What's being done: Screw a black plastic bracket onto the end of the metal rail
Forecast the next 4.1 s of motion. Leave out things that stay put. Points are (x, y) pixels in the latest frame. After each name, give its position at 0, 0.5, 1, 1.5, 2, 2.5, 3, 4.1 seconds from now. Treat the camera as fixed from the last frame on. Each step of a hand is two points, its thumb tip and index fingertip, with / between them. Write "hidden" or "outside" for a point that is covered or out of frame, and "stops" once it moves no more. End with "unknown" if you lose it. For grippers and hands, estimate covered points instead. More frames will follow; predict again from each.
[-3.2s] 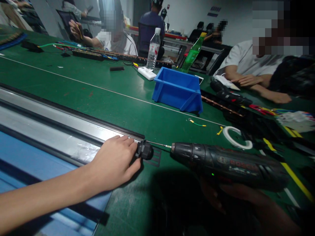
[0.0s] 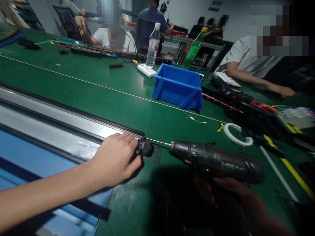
left hand: (139, 153)/(132, 154) (146, 161)/(151, 134) (142, 159)/(148, 136) (142, 158)/(145, 140) (140, 156)/(144, 140) stops
right hand: (216, 178)/(206, 184) (218, 175)/(204, 176) (221, 176)/(200, 174) (219, 176)/(201, 174) (218, 178)/(213, 193) (217, 178)/(213, 193) (218, 178)/(210, 191) (219, 177)/(210, 192)

